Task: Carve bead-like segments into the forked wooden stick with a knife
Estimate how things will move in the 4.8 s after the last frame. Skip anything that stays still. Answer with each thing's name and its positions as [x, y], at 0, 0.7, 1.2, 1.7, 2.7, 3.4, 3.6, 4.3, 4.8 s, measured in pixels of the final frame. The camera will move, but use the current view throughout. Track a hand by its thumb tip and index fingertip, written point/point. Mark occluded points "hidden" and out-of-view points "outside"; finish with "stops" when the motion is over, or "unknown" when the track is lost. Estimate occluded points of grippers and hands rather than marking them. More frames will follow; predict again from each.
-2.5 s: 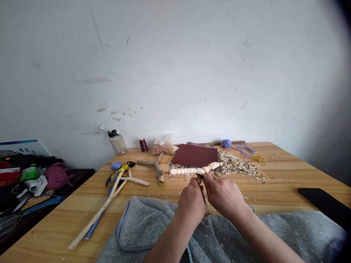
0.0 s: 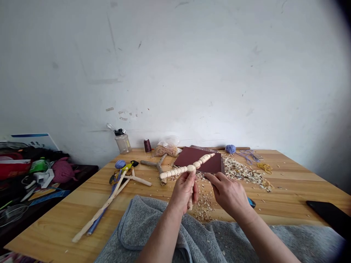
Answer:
carved forked wooden stick: [191, 169] [189, 170] [176, 168] [178, 162] [194, 179] [196, 181] stops
blue and black utility knife: [228, 189] [228, 200] [214, 210] [206, 192] [218, 190] stops
left hand: [194, 171]/[197, 179] [192, 174]/[186, 176] [185, 170]/[187, 167] [180, 166]/[183, 170] [202, 190]/[198, 186] [203, 186]/[200, 188] [203, 186]/[200, 187] [201, 185]/[197, 188] [205, 189]/[200, 188]
right hand: [215, 181]/[208, 172] [215, 181]/[214, 177] [203, 183]/[202, 180] [199, 190]/[198, 187] [210, 188]/[209, 187] stops

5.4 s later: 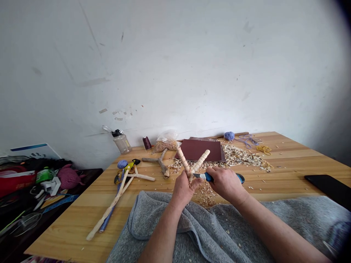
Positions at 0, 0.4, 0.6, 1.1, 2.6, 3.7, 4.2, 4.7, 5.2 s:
carved forked wooden stick: [191, 173] [192, 172] [193, 173] [194, 172] [192, 170] [195, 169] [193, 169] [198, 170] [197, 171]
left hand: [202, 178]/[193, 177] [203, 178]/[197, 177] [203, 178]/[197, 177] [202, 174]/[198, 178] [203, 175]/[197, 174] [199, 172]/[199, 177] [197, 173]/[196, 174] [205, 178]/[202, 180] [204, 175]/[201, 182]
right hand: [210, 178]/[211, 177] [209, 178]/[210, 177] [209, 178]/[209, 177] [209, 177]/[209, 176] [207, 178]/[208, 179] [206, 174]/[208, 178] [209, 174]/[205, 171] [211, 175]/[209, 174] [210, 174]/[209, 174]

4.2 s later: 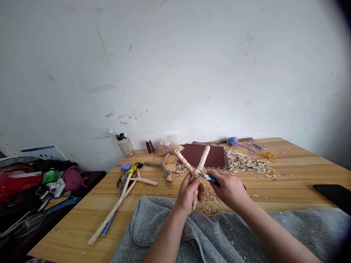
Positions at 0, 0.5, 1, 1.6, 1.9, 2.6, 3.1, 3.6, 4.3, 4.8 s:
carved forked wooden stick: [196, 175] [201, 176] [200, 176] [200, 176] [201, 177] [201, 176] [200, 177] stops
blue and black utility knife: [218, 183] [224, 182] stops
left hand: [200, 178]/[199, 180] [208, 185]/[205, 186] [207, 181]/[205, 188] [207, 180]/[205, 185] [207, 182]/[206, 186] [206, 181]/[206, 186] [207, 182]/[205, 187] [207, 183]/[204, 187] [210, 188]/[206, 189] [208, 185]/[207, 189]
right hand: [212, 180]/[208, 177] [215, 181]/[212, 180] [214, 180]/[213, 180] [213, 180]/[211, 179] [214, 182]/[212, 181] stops

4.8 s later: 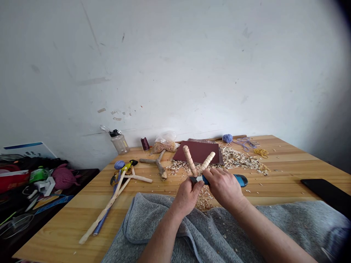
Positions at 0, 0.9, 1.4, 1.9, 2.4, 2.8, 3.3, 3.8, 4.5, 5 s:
carved forked wooden stick: [197, 175] [196, 176] [196, 175] [196, 174] [190, 173] [186, 173] [191, 174] [188, 171] [185, 172] [187, 173]
blue and black utility knife: [219, 180] [220, 183] [220, 183] [212, 180] [210, 177] [209, 177] [219, 174] [213, 182] [211, 177] [209, 182]
left hand: [202, 182]/[201, 185] [201, 179]/[201, 189] [201, 179]/[202, 187] [203, 180]/[199, 184] [187, 172]/[195, 183] [179, 169]/[194, 175] [191, 177]/[193, 179] [186, 180]/[184, 169] [184, 171]/[185, 170] [191, 176]/[188, 172]
right hand: [209, 177]/[207, 178] [208, 180]/[206, 180] [209, 179]/[207, 180] [205, 177]/[204, 179] [200, 177]/[203, 181] [201, 175]/[201, 173] [212, 171]/[205, 163] [203, 177]/[202, 172] [209, 182]/[206, 177] [203, 181]/[202, 176]

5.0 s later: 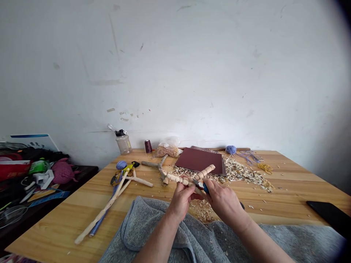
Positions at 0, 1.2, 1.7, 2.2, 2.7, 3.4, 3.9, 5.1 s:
carved forked wooden stick: [192, 180] hidden [186, 180] [193, 189] [204, 195] [191, 187] [195, 187] [196, 188]
blue and black utility knife: [213, 192] [208, 191] [213, 193] [224, 191] [230, 185] [227, 184] [219, 193] [221, 194]
right hand: [207, 191]/[205, 186] [204, 190]/[203, 188] [209, 189]/[204, 183] [215, 175]/[215, 177] [224, 171]/[219, 168] [221, 183]/[219, 182] [210, 192]/[204, 190] [210, 191]/[206, 191]

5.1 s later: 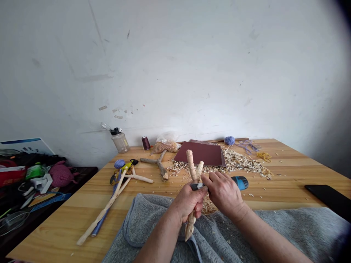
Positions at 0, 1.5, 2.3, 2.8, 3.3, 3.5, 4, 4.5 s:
carved forked wooden stick: [196, 182] [195, 181] [196, 182] [194, 178] [189, 177] [191, 177] stops
blue and black utility knife: [220, 185] [214, 183] [221, 186] [217, 178] [214, 181] [213, 182] [214, 185] [218, 190]
left hand: [209, 186]/[202, 194] [202, 196]/[200, 188] [206, 180]/[202, 188] [195, 179]/[198, 179] [182, 170]/[196, 181] [188, 172]/[194, 184] [198, 180]/[196, 181] [201, 182]/[197, 184]
right hand: [209, 183]/[206, 184] [207, 182]/[203, 182] [211, 182]/[207, 180] [210, 175]/[207, 173] [207, 178]/[206, 175] [206, 179]/[205, 177] [210, 184]/[204, 179] [211, 185]/[206, 183]

